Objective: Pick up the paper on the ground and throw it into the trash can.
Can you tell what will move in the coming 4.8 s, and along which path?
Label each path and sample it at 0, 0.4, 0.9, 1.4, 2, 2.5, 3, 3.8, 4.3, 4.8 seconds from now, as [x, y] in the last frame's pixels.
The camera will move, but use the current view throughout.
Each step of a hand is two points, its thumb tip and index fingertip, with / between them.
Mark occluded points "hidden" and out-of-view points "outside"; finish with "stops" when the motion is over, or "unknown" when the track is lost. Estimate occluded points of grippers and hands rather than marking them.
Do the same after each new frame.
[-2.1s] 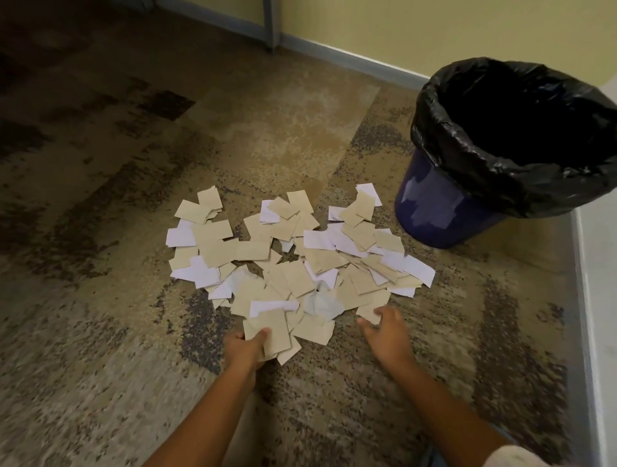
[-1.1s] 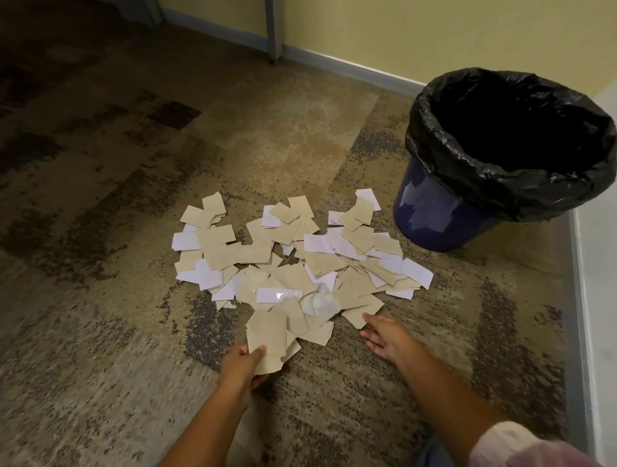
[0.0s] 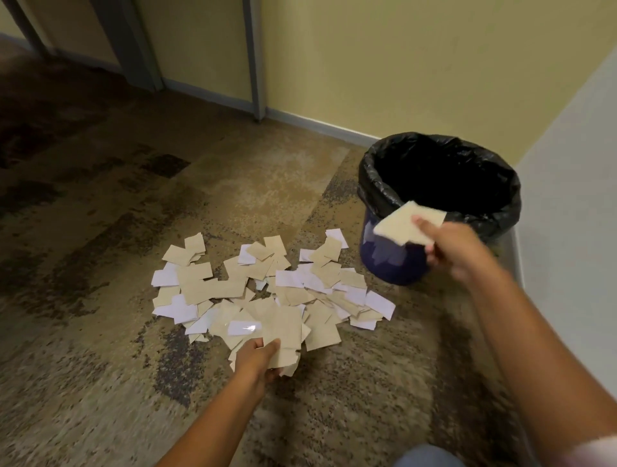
bunch of tan paper scraps: [281, 333] [310, 291] [416, 180] hidden hidden hidden hidden hidden hidden hidden
small bunch of tan paper scraps: hidden hidden hidden hidden [252, 351] [256, 343] [262, 348] [250, 295] [254, 297] [270, 299]
stack of tan paper pieces: [322, 333] [322, 333] [322, 333] [322, 333] [319, 333] [292, 359] [299, 383] [305, 320] [416, 223] [437, 176]
crumpled white tissue scrap: [286, 344] [286, 344] [286, 344] [286, 344] [286, 344] [278, 342] [284, 349] [274, 304] [306, 345] [306, 345]
left hand: [278, 343]/[278, 345] [305, 302]/[303, 304] [416, 178]/[408, 185] [317, 264]/[311, 273] [257, 350]/[226, 366] [264, 345]/[257, 352] [271, 356]/[266, 355] [255, 302]/[249, 301] [259, 295]/[255, 295] [273, 297]/[270, 295]
right hand: [411, 216]/[415, 234] [467, 203]/[429, 225] [444, 308]/[401, 326] [365, 345]/[367, 348] [327, 327]/[329, 341] [289, 342]/[299, 346] [291, 366]/[301, 343] [315, 322]/[303, 319] [400, 207]/[376, 205] [473, 146]/[438, 160]

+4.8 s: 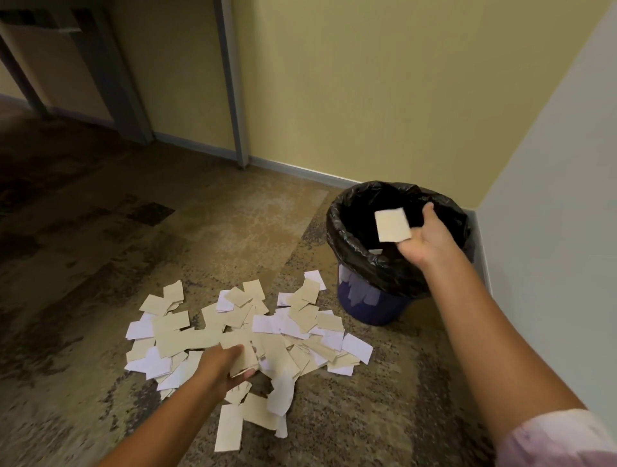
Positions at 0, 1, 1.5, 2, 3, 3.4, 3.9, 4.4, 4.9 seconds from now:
crumpled white tissue scrap: [281, 396] [281, 396] [281, 396] [281, 396] [281, 396] [281, 396] [275, 387] [351, 296] hidden
bunch of white and tan paper scraps: hidden hidden [153, 362] [157, 360] [185, 370] [191, 404] [171, 406] [179, 360] [215, 282]
tan rectangular paper piece: [259, 411] [259, 411] [259, 411] [259, 411] [259, 411] [259, 411] [261, 398] [331, 281] hidden
left hand: [243, 349]/[242, 346] [374, 225]/[370, 223] [208, 390]/[200, 378] [166, 360]/[132, 345] [179, 373]/[178, 373] [188, 410]/[184, 410] [163, 412]/[163, 409] [172, 368]/[172, 364] [205, 291]/[201, 286]
right hand: [420, 199]/[394, 210] [391, 316]/[371, 313] [303, 457]/[314, 398] [304, 463]/[316, 396] [307, 465]/[316, 395] [303, 452]/[312, 398] [283, 402]/[276, 396] [349, 289]/[341, 285] [386, 280]/[391, 262]

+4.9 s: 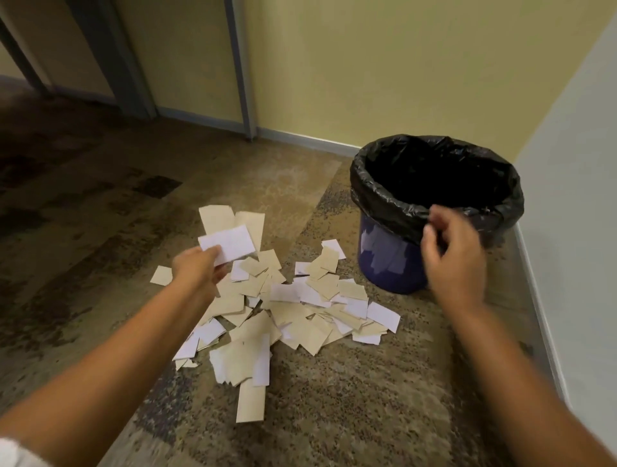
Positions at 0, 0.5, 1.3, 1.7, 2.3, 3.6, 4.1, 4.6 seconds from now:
bunch of white and tan paper scraps: [230, 237] [353, 179] hidden hidden hidden hidden hidden hidden
handful of tan paper scraps: [240, 360] [240, 360] [240, 360] [250, 365] [243, 363] [321, 191] hidden hidden
long white paper strip: [261, 360] [261, 360] [261, 360] [273, 388] [281, 407] stops
left hand: [220, 248]/[215, 245] [342, 185]/[339, 191] [280, 272]/[272, 278] [265, 379]/[221, 354] [220, 382]/[227, 357] [320, 198]/[304, 192] unknown
right hand: [429, 226]/[433, 206] [344, 404]/[330, 362] [354, 353]/[360, 317] [361, 339]/[370, 302] [365, 320]/[361, 317] [335, 407]/[318, 358] unknown

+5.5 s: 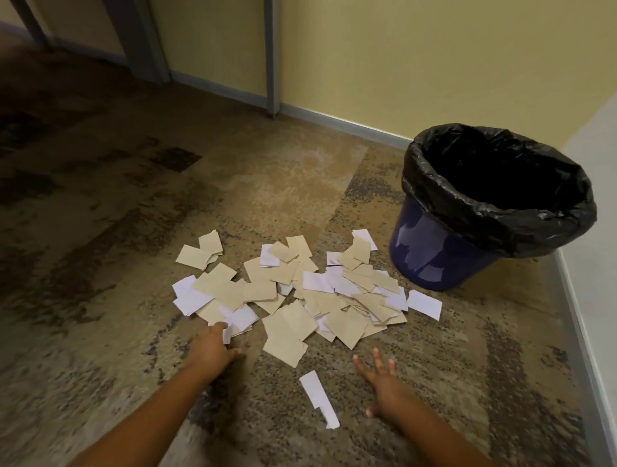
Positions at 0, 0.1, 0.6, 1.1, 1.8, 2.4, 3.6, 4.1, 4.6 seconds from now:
small stack of white paper scraps: [227, 333] [225, 333] [226, 334] [228, 336] [248, 385] [294, 356] [475, 145] [506, 130] hidden
bunch of tan paper pieces: [288, 333] [288, 333] [288, 333] [285, 335] [308, 352] [330, 337] hidden hidden hidden
left hand: [243, 350]/[224, 323] [237, 344]/[221, 323] [223, 334]/[225, 296] [218, 347]/[214, 315] [248, 389]/[231, 371] [296, 359]/[291, 347] [468, 134]/[447, 149] [480, 146]/[464, 143] [344, 306]/[335, 300]
right hand: [371, 408]/[356, 351] [372, 408]/[357, 351] [368, 409]/[356, 350] [281, 326]/[287, 295] [302, 337]/[311, 328] [327, 323]/[334, 315] [558, 152]/[518, 177] [495, 219]/[470, 226] [398, 333]/[396, 335]

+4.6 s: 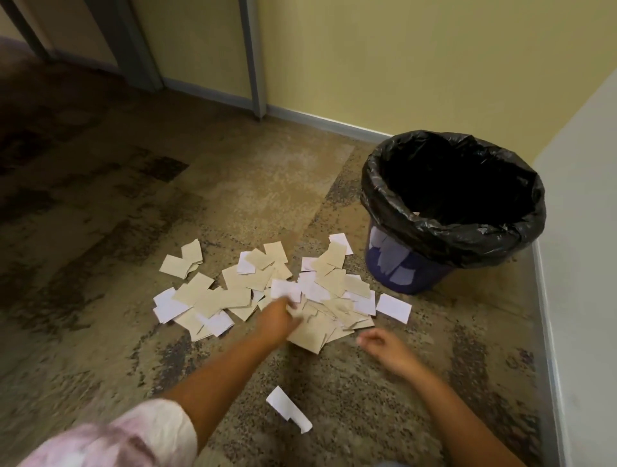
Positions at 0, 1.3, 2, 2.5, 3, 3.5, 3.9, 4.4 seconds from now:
fan of tan paper pieces: hidden [276, 314] [244, 335] [268, 322] [364, 191] hidden hidden hidden
large bunch of tan paper pieces: [310, 333] [286, 372] [304, 351] [345, 297] [470, 182] hidden hidden hidden
left hand: [302, 315]/[296, 308] [278, 327]/[267, 326] [242, 354]/[245, 352] [265, 342]/[269, 333] [361, 215]/[357, 212] [388, 184]/[386, 188] [304, 301]/[283, 282] [275, 422]/[279, 373]
right hand: [355, 340]/[355, 340] [306, 387]/[288, 369] [333, 313]/[322, 330] [386, 269]/[370, 283] [490, 185]/[484, 198] [473, 177]/[468, 178] [361, 281]/[361, 280] [322, 353]/[312, 329]

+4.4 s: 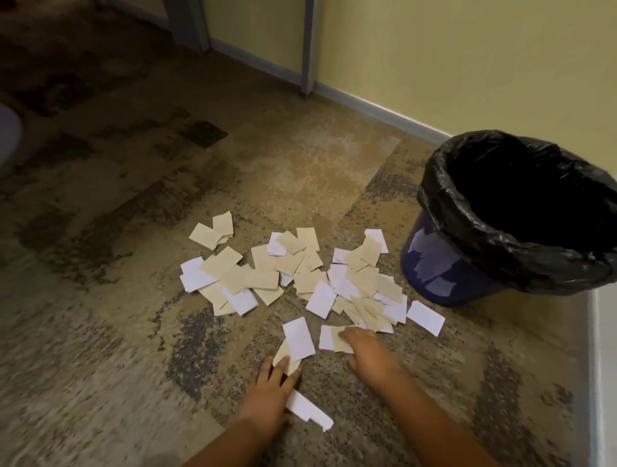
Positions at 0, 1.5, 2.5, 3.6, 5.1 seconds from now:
long white paper strip: [309, 410] [309, 410] [295, 408] [317, 417] [338, 334]
tan and white paper pair: [336, 338] [472, 226] hidden hidden hidden
tan paper card: [285, 357] [275, 356] [260, 379] [300, 403] [307, 334]
white paper card: [299, 338] [299, 338] [301, 394] [335, 400] [364, 319]
left hand: [289, 412]/[298, 363] [265, 368]/[263, 374] [253, 392]/[253, 402] [295, 394]/[290, 380] [310, 334]/[302, 322]
right hand: [346, 351]/[338, 325] [482, 225]/[490, 211] [310, 421]/[298, 372] [337, 402]/[360, 378] [370, 326]/[373, 320]

